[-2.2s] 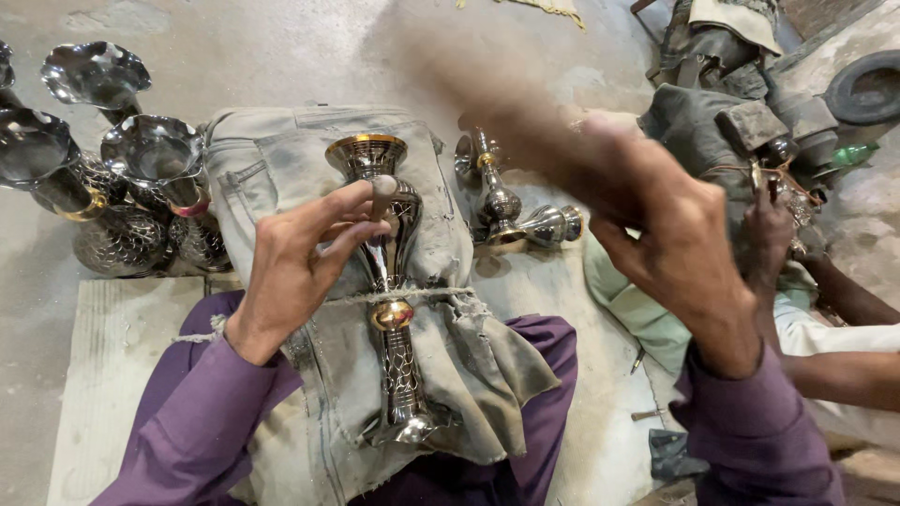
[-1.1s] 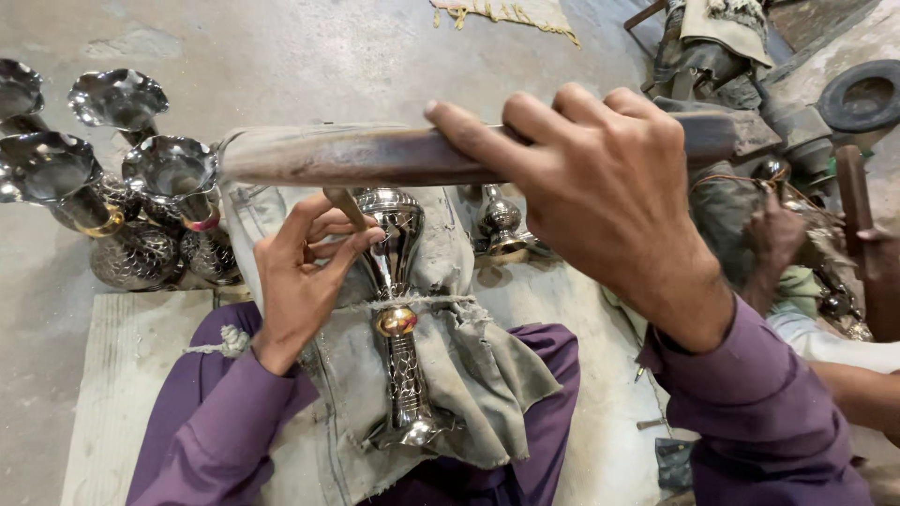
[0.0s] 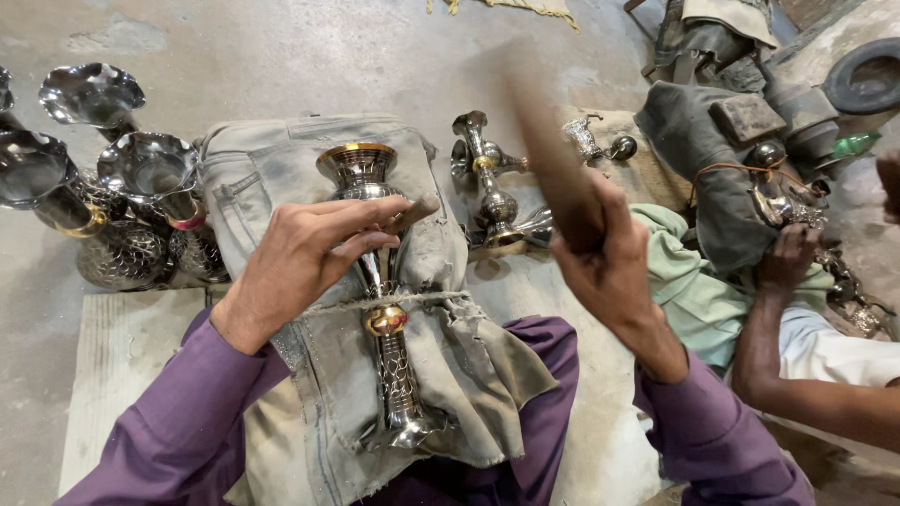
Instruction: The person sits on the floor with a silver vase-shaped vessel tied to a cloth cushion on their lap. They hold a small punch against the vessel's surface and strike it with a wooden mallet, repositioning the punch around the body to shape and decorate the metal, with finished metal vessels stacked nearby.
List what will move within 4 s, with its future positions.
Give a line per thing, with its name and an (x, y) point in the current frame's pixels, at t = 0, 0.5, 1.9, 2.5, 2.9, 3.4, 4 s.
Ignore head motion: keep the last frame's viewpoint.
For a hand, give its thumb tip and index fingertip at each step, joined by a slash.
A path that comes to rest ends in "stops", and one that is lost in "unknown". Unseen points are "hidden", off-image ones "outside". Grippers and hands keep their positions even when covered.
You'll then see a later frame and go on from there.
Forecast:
flat wooden mallet: (551, 162) (580, 224) (379, 107) (442, 144) (443, 133) (455, 83) (483, 185)
small metal punch: (409, 216) (426, 240) (332, 222) (317, 219) (339, 218) (368, 207) (407, 216)
left hand: (393, 245)/(409, 199) (391, 255)/(421, 224) (350, 239)/(337, 201) (350, 239)/(320, 213) (362, 237)/(338, 194) (369, 232)/(365, 184) (382, 243)/(394, 194)
right hand: (556, 225)/(582, 161) (545, 253)/(572, 224) (505, 134)/(473, 59) (432, 137)/(399, 96) (521, 146)/(462, 86) (549, 178)/(544, 81) (535, 203)/(522, 148)

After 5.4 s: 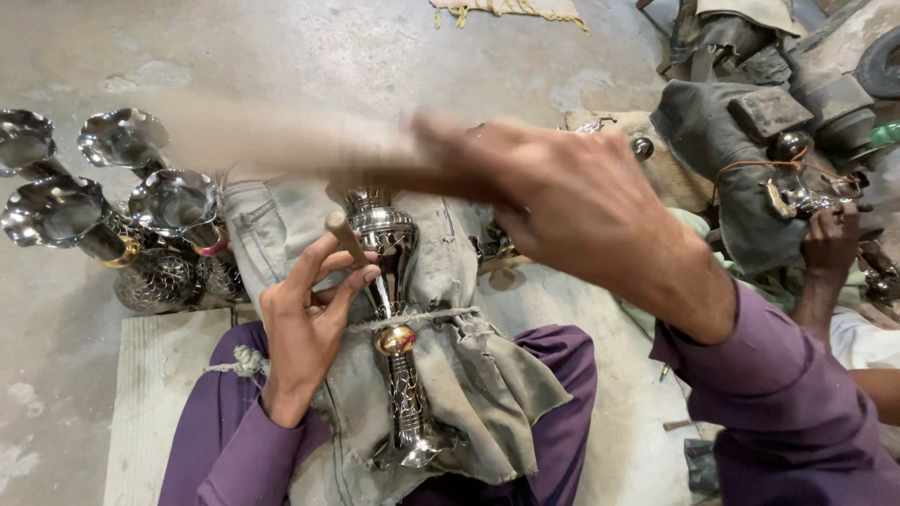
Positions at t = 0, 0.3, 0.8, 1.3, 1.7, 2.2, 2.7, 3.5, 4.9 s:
flat wooden mallet: (387, 152) (437, 182) (416, 183) (452, 147) (441, 124) (421, 105) (448, 121) (511, 237) (381, 142)
small metal punch: (349, 240) (342, 246) (323, 258) (356, 238) (363, 234) (370, 227) (381, 226) (422, 256) (334, 247)
left hand: (362, 267)/(348, 226) (364, 269)/(338, 229) (359, 279)/(320, 251) (375, 265)/(349, 225) (372, 264)/(356, 218) (381, 257)/(364, 215) (377, 264)/(372, 216) (400, 283)/(418, 247) (366, 277)/(335, 236)
right hand: (487, 185)/(423, 125) (465, 162)/(380, 139) (421, 169)/(356, 148) (507, 171)/(458, 104) (534, 180)/(511, 102) (521, 178)/(475, 128) (531, 198)/(517, 112) (564, 254)/(563, 216) (463, 130)/(378, 99)

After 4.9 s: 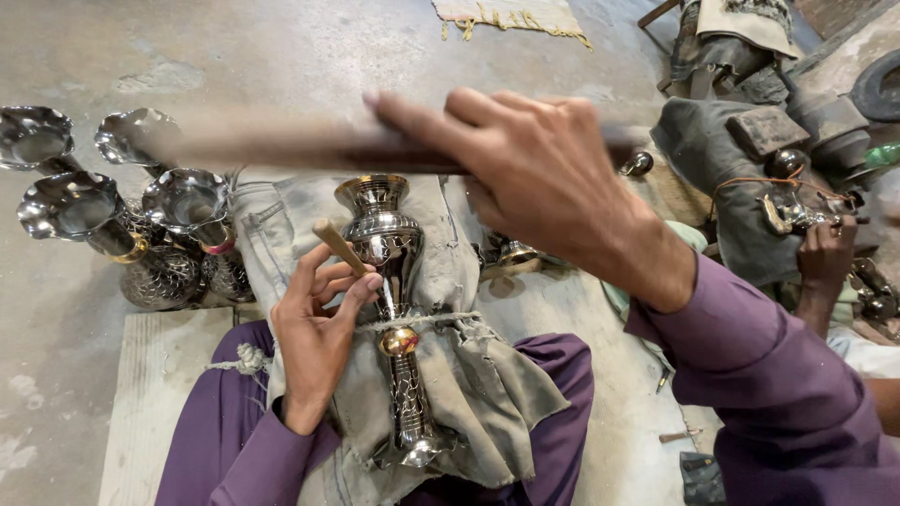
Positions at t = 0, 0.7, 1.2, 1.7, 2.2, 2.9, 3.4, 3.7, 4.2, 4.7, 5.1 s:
flat wooden mallet: (394, 149) (471, 163) (503, 190) (427, 142) (451, 125) (497, 160) (562, 223) (549, 275) (545, 239) (492, 198) (423, 150)
small metal punch: (342, 249) (342, 248) (375, 237) (378, 233) (384, 233) (404, 236) (437, 254) (444, 282) (366, 239) stops
left hand: (372, 279)/(344, 238) (372, 275)/(341, 240) (390, 266)/(366, 227) (391, 264)/(371, 226) (391, 267)/(375, 227) (398, 270)/(397, 226) (415, 285)/(430, 240) (418, 300)/(438, 274) (384, 268)/(371, 230) (395, 271)/(374, 231) (392, 271)/(365, 235)
right hand: (473, 140)/(394, 108) (510, 157)/(429, 128) (533, 199)/(491, 164) (526, 195)/(489, 122) (535, 201)/(508, 123) (557, 217)/(541, 153) (563, 268)/(583, 203) (553, 296)/(567, 256) (568, 281)/(573, 229) (544, 222)/(532, 171) (519, 189)/(486, 125)

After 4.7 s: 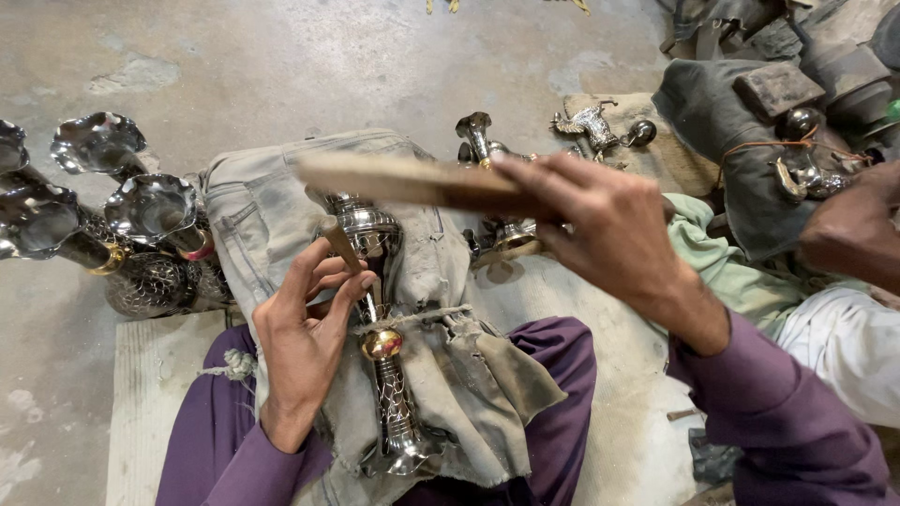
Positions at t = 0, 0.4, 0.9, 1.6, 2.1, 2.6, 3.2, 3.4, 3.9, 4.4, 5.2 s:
flat wooden mallet: (464, 190) (372, 148) (342, 142) (396, 163) (458, 172) (458, 186) (452, 155) (459, 142) (481, 165) (540, 206) (528, 307)
small metal punch: (342, 245) (336, 246) (333, 260) (333, 259) (345, 249) (351, 252) (375, 241) (378, 238) (393, 227) (433, 247) (464, 292)
left hand: (365, 276)/(338, 234) (361, 276)/(329, 239) (369, 283)/(331, 249) (369, 281)/(328, 250) (372, 273)/(336, 235) (375, 271)/(339, 238) (378, 272)/(359, 230) (382, 271)/(366, 228) (390, 267)/(383, 218) (415, 275)/(429, 230) (410, 298)/(451, 275)
right hand: (523, 213)/(504, 159) (485, 184)/(439, 115) (486, 198)/(426, 104) (496, 183)/(449, 109) (517, 180)/(486, 131) (511, 181)/(467, 140) (558, 195)/(518, 123) (560, 201)/(538, 126) (553, 217)/(530, 147) (544, 262)/(547, 207) (548, 322)/(553, 296)

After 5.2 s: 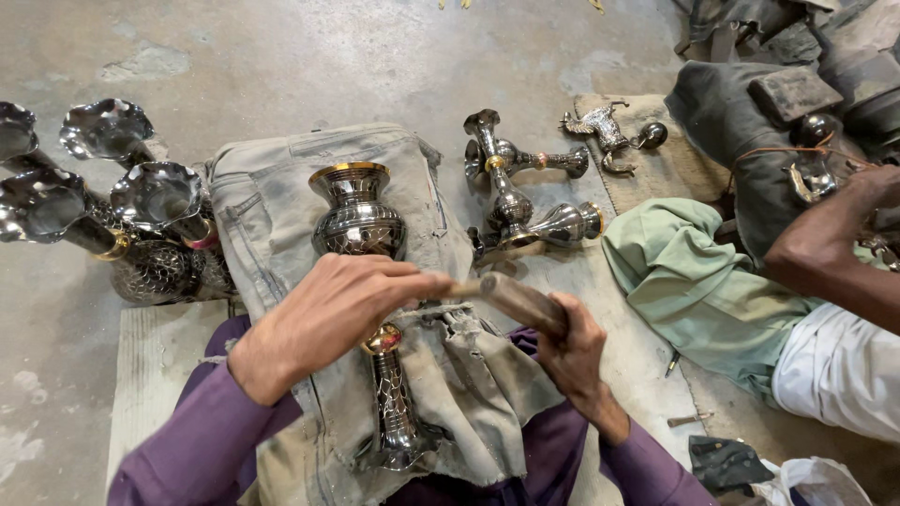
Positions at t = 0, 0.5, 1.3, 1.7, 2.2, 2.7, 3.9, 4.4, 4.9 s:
flat wooden mallet: (527, 306) (489, 253) (446, 174) (366, 145) (386, 161) (426, 144) (477, 205) (511, 235) (527, 263)
small metal punch: (461, 290) (401, 255) (341, 243) (300, 262) (309, 263) (352, 236) (385, 242) (413, 243) (403, 240)
left hand: (407, 295)/(449, 273) (383, 290)/(392, 237) (351, 279)/(332, 236) (340, 285)/(302, 254) (346, 282)/(308, 251) (366, 268)/(345, 225) (374, 271)/(373, 220) (391, 277)/(403, 224) (386, 275)/(398, 230)
right hand: (547, 322)/(553, 296) (539, 294)/(527, 240) (534, 206)/(492, 146) (433, 139)/(346, 90) (411, 141)/(352, 115) (518, 174)/(479, 118) (539, 214)/(510, 171) (562, 267)/(560, 226) (552, 306)/(554, 267)

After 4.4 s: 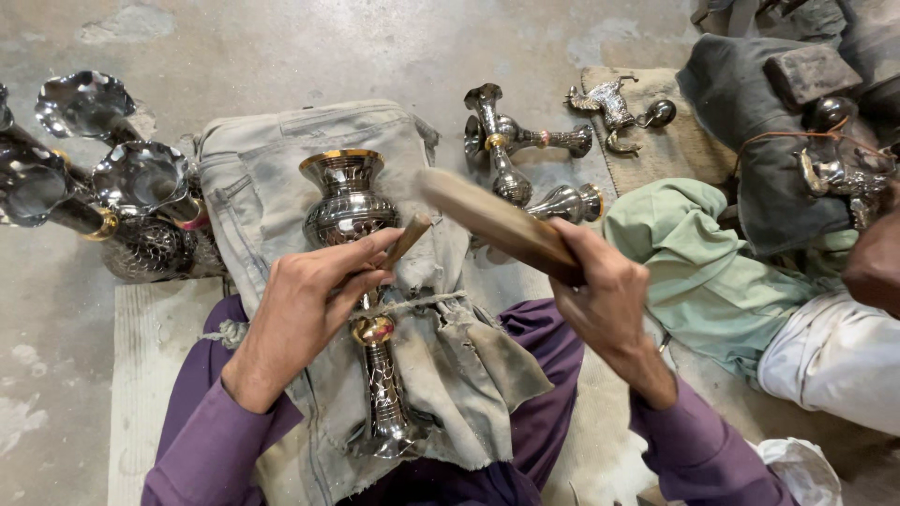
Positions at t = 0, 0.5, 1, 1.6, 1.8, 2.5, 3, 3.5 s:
flat wooden mallet: (506, 229) (521, 253) (476, 213) (484, 174) (467, 172) (436, 158) (532, 224) (528, 239)
small metal punch: (405, 242) (395, 240) (333, 240) (332, 247) (341, 251) (355, 240) (430, 238) (350, 233)
left hand: (383, 276)/(395, 223) (377, 274)/(390, 229) (361, 271)/(326, 227) (363, 272)/(326, 238) (369, 274)/(330, 241) (372, 266)/(345, 228) (407, 269)/(422, 223) (372, 266)/(349, 218)
right hand: (556, 263)/(556, 223) (545, 298)/(549, 259) (542, 247)/(513, 193) (518, 162)/(456, 139) (516, 191)/(474, 137) (535, 213)/(507, 139) (559, 271)/(551, 217) (563, 289)/(560, 229)

